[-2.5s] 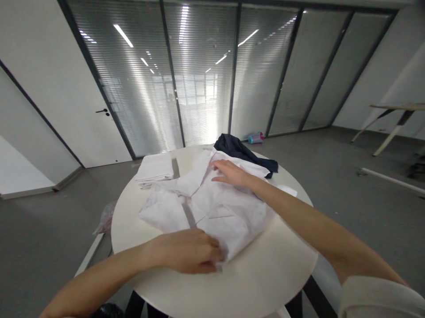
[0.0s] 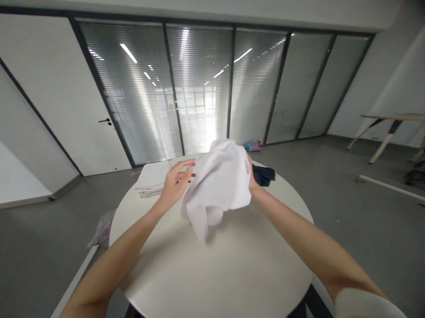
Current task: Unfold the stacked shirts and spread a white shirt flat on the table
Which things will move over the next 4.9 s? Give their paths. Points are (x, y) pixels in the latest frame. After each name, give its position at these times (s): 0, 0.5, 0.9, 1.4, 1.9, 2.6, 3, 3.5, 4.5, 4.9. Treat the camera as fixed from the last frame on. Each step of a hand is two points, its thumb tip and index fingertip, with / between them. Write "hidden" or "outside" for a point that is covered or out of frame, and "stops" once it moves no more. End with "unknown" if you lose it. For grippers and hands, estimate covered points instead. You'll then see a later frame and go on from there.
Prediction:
white shirt: (218, 181) (223, 161) (228, 160) stops
white shirt: (152, 175) (152, 175) (159, 179) (172, 185) (198, 228) (223, 234) (217, 240) (223, 240) (222, 236) (220, 239)
left hand: (193, 167)/(195, 162) (156, 177)/(150, 173) unknown
right hand: (233, 152)/(230, 144) (222, 168)/(219, 163) (228, 172)/(224, 163) (211, 180)/(205, 184) (206, 213)/(202, 193) (249, 170)/(245, 172) (224, 246)/(238, 240) (315, 192)/(322, 201) (230, 208)/(230, 205) (231, 231)/(226, 206)

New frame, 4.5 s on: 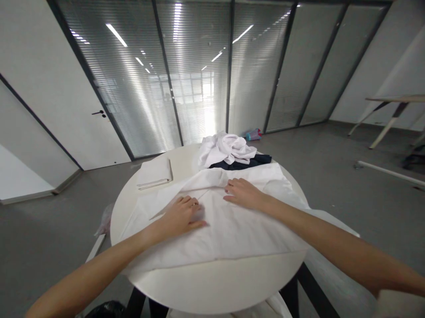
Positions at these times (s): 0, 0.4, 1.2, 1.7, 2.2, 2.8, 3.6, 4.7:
white shirt: (219, 223) (216, 226) (241, 191) (244, 153) (224, 142) (221, 151) stops
white shirt: (155, 173) (155, 173) (155, 173) (155, 173) (155, 173) (153, 172) (151, 182) (212, 224)
left hand: (203, 219)/(199, 211) (206, 309)/(214, 301) (200, 225)/(199, 224) (173, 180)/(179, 172) (177, 175)/(180, 174) (155, 174)/(151, 169) (174, 198)/(188, 188) (139, 189)/(138, 194)
right hand: (227, 196)/(227, 194) (227, 218)/(223, 195) (258, 114)/(258, 130) (319, 41)/(302, 69) (228, 123)/(231, 110) (218, 165)/(214, 158) (219, 171)/(214, 169) (271, 184)/(274, 188)

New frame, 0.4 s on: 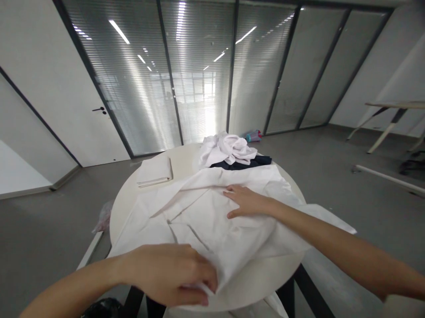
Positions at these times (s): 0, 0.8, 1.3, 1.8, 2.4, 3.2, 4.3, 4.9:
white shirt: (216, 225) (242, 191) (248, 153) (225, 143) (222, 151) stops
white shirt: (155, 170) (155, 170) (155, 170) (155, 170) (154, 170) (156, 179) (215, 222) (216, 221)
left hand: (206, 306)/(213, 299) (202, 223)/(200, 222) (175, 178)/(182, 171) (178, 174)/(181, 173) (155, 172)/(151, 167) (175, 197)/(189, 187) (139, 186)/(138, 192) (199, 243)/(210, 240)
right hand: (227, 218)/(223, 195) (262, 115)/(261, 132) (324, 46)/(307, 72) (230, 124)/(233, 111) (218, 165)/(215, 158) (220, 171)/(215, 169) (271, 185)/(274, 190) (225, 239)/(211, 231)

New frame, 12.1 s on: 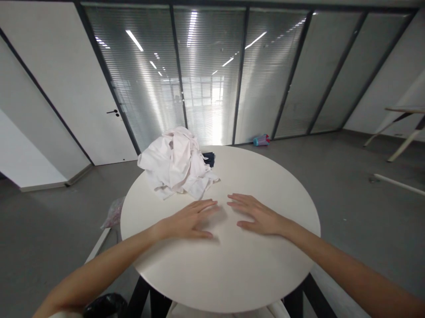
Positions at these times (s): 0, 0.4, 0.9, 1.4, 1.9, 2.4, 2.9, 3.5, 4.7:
white shirt: (178, 163) (178, 163) (178, 163) (178, 163) (178, 163) (179, 165) (228, 165) (233, 197) (229, 194)
left hand: (212, 239)/(223, 208) (212, 238)/(220, 211) (212, 238)/(219, 211) (212, 237)/(219, 212) (200, 185)/(202, 187) (177, 134)/(177, 136) (254, 194)/(260, 191) (203, 193)/(204, 181) (195, 184)/(196, 183)
right hand: (238, 226)/(227, 205) (238, 234)/(227, 211) (238, 234)/(226, 211) (238, 235)/(227, 211) (230, 181)/(229, 187) (223, 190)/(220, 195) (262, 159)/(251, 154) (256, 171)/(256, 164) (280, 155)/(281, 154)

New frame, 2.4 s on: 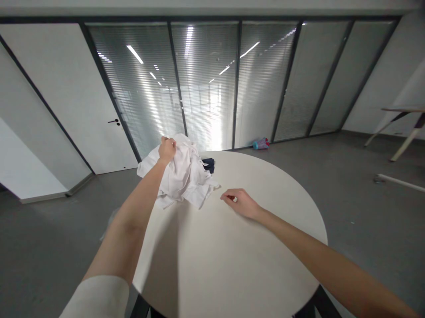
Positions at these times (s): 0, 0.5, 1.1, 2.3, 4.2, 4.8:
white shirt: (179, 172) (228, 173) (234, 204) (230, 202) stops
left hand: (176, 142)/(177, 143) (255, 202)/(261, 199) (204, 201)/(204, 188) (195, 191)/(197, 190) (194, 195)/(200, 194) (193, 195)/(199, 195)
right hand: (224, 197)/(222, 202) (262, 165)/(250, 160) (257, 176)/(256, 169) (280, 160)/(280, 159) unknown

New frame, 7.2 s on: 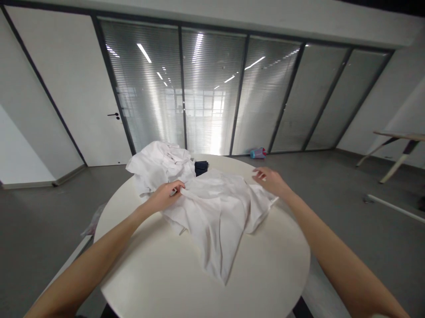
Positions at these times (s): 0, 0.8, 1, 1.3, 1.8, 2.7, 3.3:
white shirt: (218, 208) (212, 212) (207, 208) (206, 208) (201, 215) (197, 198) (197, 198)
left hand: (180, 192)/(183, 190) (189, 195)/(191, 184) (183, 189)/(181, 180) (171, 183)/(168, 172) (177, 182)/(177, 180) (158, 171)/(150, 159) (166, 181)/(159, 180)
right hand: (256, 179)/(253, 174) (193, 195)/(183, 192) (214, 184)/(209, 181) (220, 197)/(226, 197) (215, 190)/(215, 190) (237, 171)/(236, 172) (235, 181)/(234, 180)

